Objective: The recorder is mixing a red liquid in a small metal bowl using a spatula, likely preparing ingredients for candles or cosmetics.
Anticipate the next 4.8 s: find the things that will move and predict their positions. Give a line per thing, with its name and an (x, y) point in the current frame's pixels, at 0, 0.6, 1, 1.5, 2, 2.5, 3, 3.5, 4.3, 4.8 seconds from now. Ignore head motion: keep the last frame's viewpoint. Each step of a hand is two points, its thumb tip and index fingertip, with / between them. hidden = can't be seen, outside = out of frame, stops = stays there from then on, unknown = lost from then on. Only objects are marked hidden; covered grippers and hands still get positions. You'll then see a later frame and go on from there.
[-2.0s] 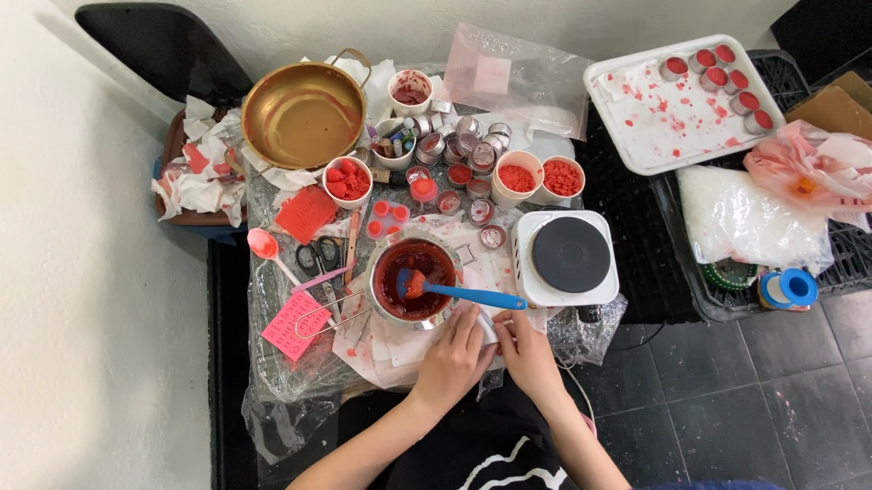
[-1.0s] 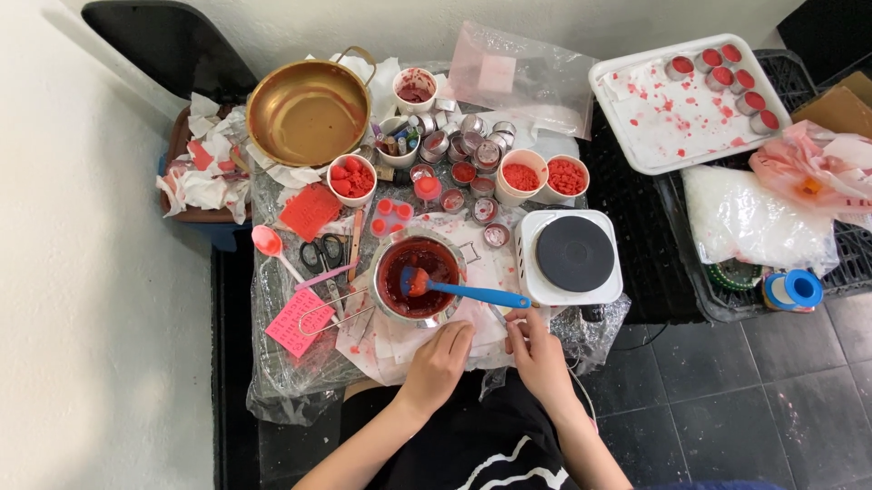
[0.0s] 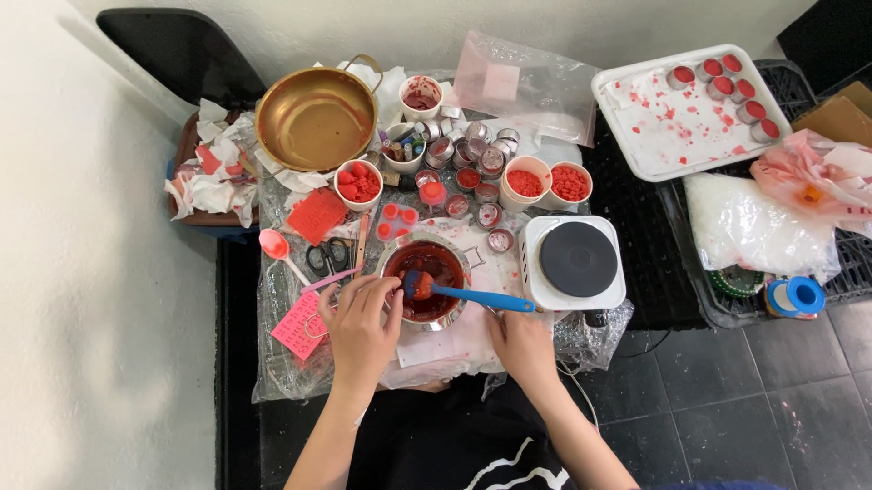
small metal melting pot: (425, 282) (425, 282) (425, 282) (425, 282) (425, 282) (425, 282) (425, 282) (425, 282) (422, 283) (434, 302)
thin metal scraping tool: (495, 314) (452, 312) (443, 304) (442, 293) (452, 308) (502, 314) (493, 312) (473, 323) (445, 312) (428, 305)
left hand: (401, 294)/(395, 284) (413, 301)/(415, 290) (421, 294)/(418, 290) (415, 293)/(413, 281) (403, 297)/(409, 287) (405, 295)/(404, 290) (411, 298)/(407, 287) (399, 296)/(396, 284) (383, 303)/(378, 309) (393, 335)/(394, 336)
right hand: (490, 319)/(501, 319) (453, 325)/(461, 315) (442, 318)/(450, 305) (444, 301)/(447, 291) (451, 313)/(452, 301) (495, 321)/(501, 308) (486, 315)/(491, 309) (466, 327)/(472, 317) (449, 316)/(452, 301) (439, 308)/(437, 296)

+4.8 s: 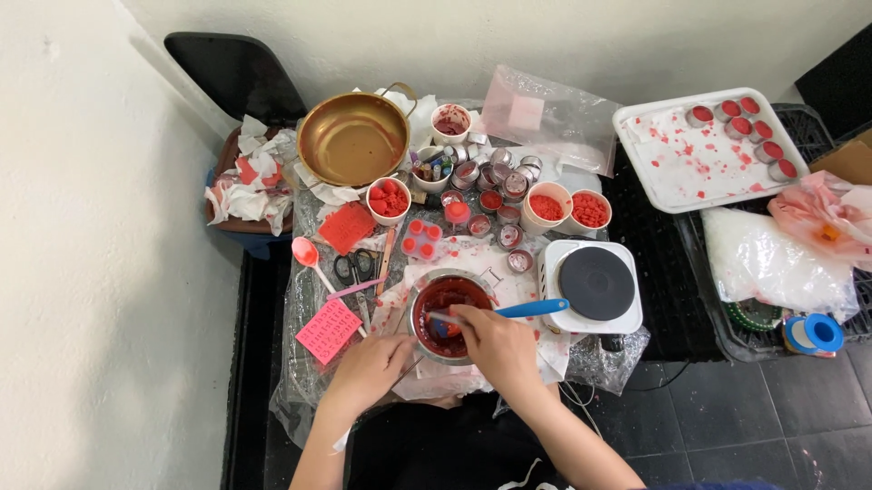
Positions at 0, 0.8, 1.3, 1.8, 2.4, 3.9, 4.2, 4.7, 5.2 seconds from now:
blue silicone spatula: (499, 314) (499, 314) (502, 310) (462, 308) (387, 305) (403, 299) stops
thin metal scraping tool: (447, 318) (459, 319) (566, 283) (484, 292) (449, 292) (507, 299) (500, 313) (503, 309) (498, 288)
left hand: (412, 345)/(411, 348) (448, 330)/(445, 303) (446, 331)/(441, 316) (461, 323)/(455, 302) (398, 310)/(395, 297) (410, 311)/(405, 312) (409, 312)/(403, 310) (414, 315)/(402, 321) (447, 370)/(397, 297)
right hand: (458, 322)/(456, 310) (471, 333)/(465, 318) (539, 296)/(552, 302) (459, 322)/(468, 310) (445, 302)/(430, 292) (513, 303)/(508, 295) (507, 317)/(503, 306) (475, 306)/(483, 301) (506, 292)/(499, 282)

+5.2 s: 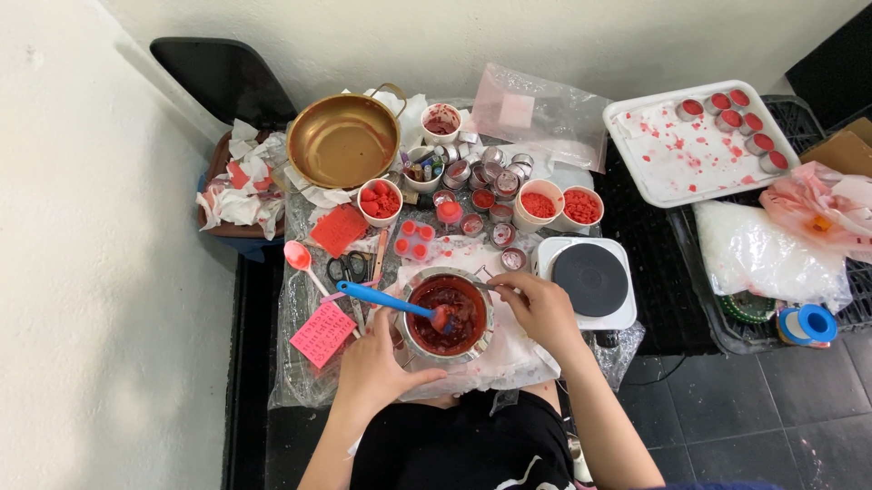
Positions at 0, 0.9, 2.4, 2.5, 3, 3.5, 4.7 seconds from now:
small metal melting pot: (446, 314) (446, 312) (446, 303) (445, 305) (449, 303) (452, 299) (454, 290)
thin metal scraping tool: (492, 287) (499, 323) (497, 300) (492, 300) (478, 292) (490, 282) (492, 279)
left hand: (443, 371)/(391, 298) (429, 362)/(387, 292) (446, 356)/(388, 294) (448, 360)/(389, 294) (433, 334)/(405, 315) (480, 314)/(471, 302) (461, 287)/(458, 287)
right hand: (500, 291)/(493, 281) (506, 329)/(501, 320) (494, 302)/(492, 289) (489, 302)/(485, 290) (471, 297)/(484, 294) (491, 289)/(486, 277) (487, 290)/(488, 281)

